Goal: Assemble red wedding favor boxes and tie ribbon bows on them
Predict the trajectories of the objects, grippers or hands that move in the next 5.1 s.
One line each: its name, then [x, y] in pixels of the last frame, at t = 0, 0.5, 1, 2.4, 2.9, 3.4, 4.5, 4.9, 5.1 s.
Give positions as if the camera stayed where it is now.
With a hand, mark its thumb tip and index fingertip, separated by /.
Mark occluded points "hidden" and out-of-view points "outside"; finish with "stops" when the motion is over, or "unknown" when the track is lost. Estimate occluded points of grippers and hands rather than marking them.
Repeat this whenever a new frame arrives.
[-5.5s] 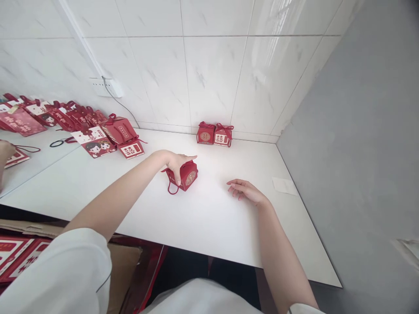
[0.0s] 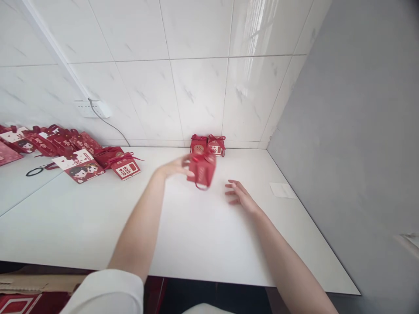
red favor box with large ribbon bow: [202, 168] [226, 203] [225, 201] [229, 200] [223, 191] [218, 185] [212, 190] [207, 191] [206, 191]
red favor box with white label: [126, 167] [126, 167] [168, 150] [189, 146] stops
left hand: [193, 176]/[198, 158] [115, 167]/[106, 174] [157, 145]/[166, 150] [210, 192]/[215, 186] [200, 182]/[205, 183] [211, 188]/[208, 179] [205, 191]/[203, 193] [197, 181]/[198, 189] [202, 184]/[194, 191]
right hand: [233, 184]/[228, 183] [241, 179]/[234, 180] [236, 177]/[232, 183] [245, 181]/[241, 193] [240, 191]/[240, 175] [230, 191]/[228, 193] [208, 222]/[200, 202] [216, 201]/[208, 208] [218, 200]/[211, 208]

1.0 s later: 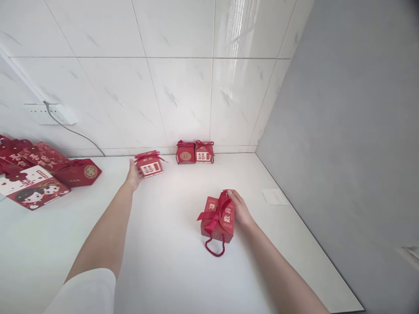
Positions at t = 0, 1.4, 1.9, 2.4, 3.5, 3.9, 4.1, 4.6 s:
red favor box with large ribbon bow: [219, 218] [224, 222] [216, 212] [210, 204] [204, 211] [198, 214] stops
red favor box with white label: [149, 164] [173, 158] stops
left hand: [137, 156]/[150, 161] [201, 212]/[207, 202] [189, 201]/[195, 200] [202, 206]/[198, 195] [195, 211]/[193, 214] [185, 200]/[187, 209] [192, 203]/[183, 212] [198, 209]/[184, 217]
right hand: [230, 190]/[225, 196] [240, 197]/[236, 210] [235, 208]/[234, 188] [224, 210]/[222, 211] [200, 257]/[189, 226] [209, 226]/[199, 234] [212, 224]/[204, 234] [213, 234]/[207, 246]

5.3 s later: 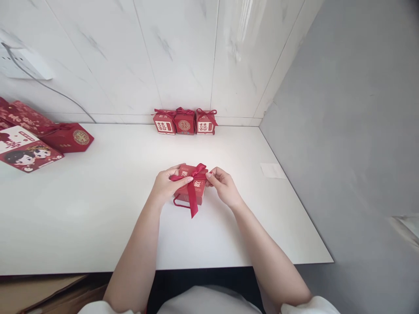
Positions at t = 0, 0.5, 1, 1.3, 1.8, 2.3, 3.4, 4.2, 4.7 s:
red favor box with large ribbon bow: [191, 184] [190, 183] [191, 183] [191, 185] [198, 197] [197, 198] [196, 201] stops
red favor box with gold emblem and red cord: hidden hidden hidden hidden [68, 216] [68, 216] [106, 184] [143, 141] [158, 139]
red favor box with white label: hidden hidden hidden hidden [59, 174] [59, 174] [59, 174] [78, 149] [130, 140]
red favor box with red cord: hidden hidden hidden hidden [5, 250] [5, 250] [59, 189] [78, 176] [110, 154]
left hand: [193, 178]/[186, 182] [192, 177]/[188, 178] [192, 178]/[189, 179] [194, 178]/[191, 177] [191, 174]/[191, 188] [200, 192]/[189, 195] [54, 191]/[56, 192] [60, 182]/[63, 185] [100, 156]/[97, 156]
right hand: [207, 173]/[210, 180] [207, 182]/[212, 197] [191, 206]/[194, 219] [190, 215]/[193, 225] [228, 171]/[225, 184] [208, 188]/[213, 195] [117, 198]/[107, 161] [149, 147]/[140, 130] [164, 143]/[156, 129]

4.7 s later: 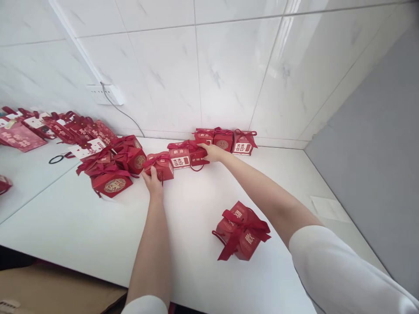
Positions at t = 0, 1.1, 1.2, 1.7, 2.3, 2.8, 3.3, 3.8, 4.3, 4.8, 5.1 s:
red favor box with gold emblem and red cord: [199, 154] [246, 155] stops
red favor box with white label: [179, 156] [225, 153] stops
red favor box with red cord: [159, 166] [206, 152] stops
pair of red favor boxes: hidden hidden [30, 213] [30, 213] [110, 223] [158, 204] [181, 156] [185, 149] stops
dark red favor box with ribbon: [111, 181] [111, 181] [111, 181] [111, 181] [111, 181] [111, 181] [111, 181] [111, 181] [157, 150] [168, 147] [168, 147]
left hand: [151, 167]/[148, 165] [142, 163]/[126, 160] [140, 173]/[131, 169] [189, 185]/[193, 183] [102, 201]/[77, 207] [174, 193]/[157, 185] [192, 147]/[183, 141] [163, 131]/[150, 126] [162, 152]/[148, 145] unknown
right hand: [204, 159]/[197, 144] [261, 171]/[268, 156] [261, 185]/[262, 172] [261, 196]/[258, 195] [260, 198]/[255, 198] stops

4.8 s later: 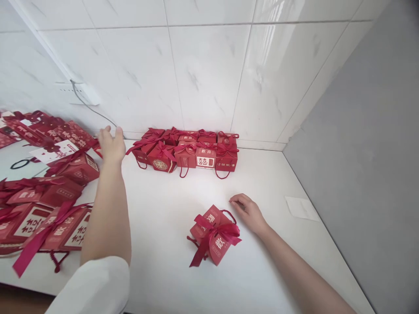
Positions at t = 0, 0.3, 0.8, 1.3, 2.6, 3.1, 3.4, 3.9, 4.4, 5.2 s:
red favor box with white label and long ribbon: [65, 229] [77, 233] [120, 167] hidden [126, 153] stops
red favor box with white label and tan cord: hidden hidden hidden hidden [24, 271] [24, 271] [35, 249] [191, 179] [223, 188] [228, 173]
right hand: [234, 202]/[230, 203] [234, 203]/[231, 205] [233, 203]/[230, 205] [232, 201]/[229, 204] [233, 197]/[230, 196] [223, 176]/[222, 171] [233, 189]/[230, 187] [233, 189]/[234, 179] [232, 194]/[237, 178] [235, 186]/[243, 169]

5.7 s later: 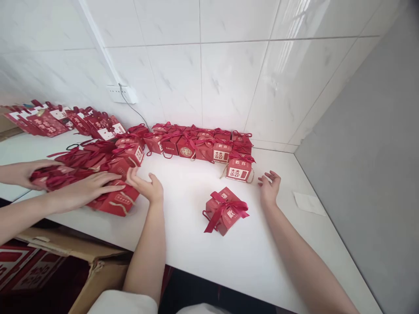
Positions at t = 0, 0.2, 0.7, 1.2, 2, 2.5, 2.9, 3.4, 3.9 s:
red favor box with white label and tan cord: [117, 199] [117, 199] [140, 192] [194, 168] [219, 162] stops
red favor box with gold emblem and bow: hidden hidden [108, 182] [108, 182] [153, 170] [195, 159] stops
red favor box with white label and bow: [128, 157] [128, 157] [128, 157] [128, 157] [128, 157] [128, 157] [150, 155] [150, 156] [180, 155]
left hand: [151, 176]/[140, 168] [175, 173]/[176, 166] [128, 184]/[103, 183] [191, 165]/[178, 156] [163, 171]/[149, 163] unknown
right hand: [263, 176]/[270, 171] [266, 177]/[273, 173] [263, 177]/[270, 173] [262, 176]/[269, 172] [257, 173]/[262, 170] stops

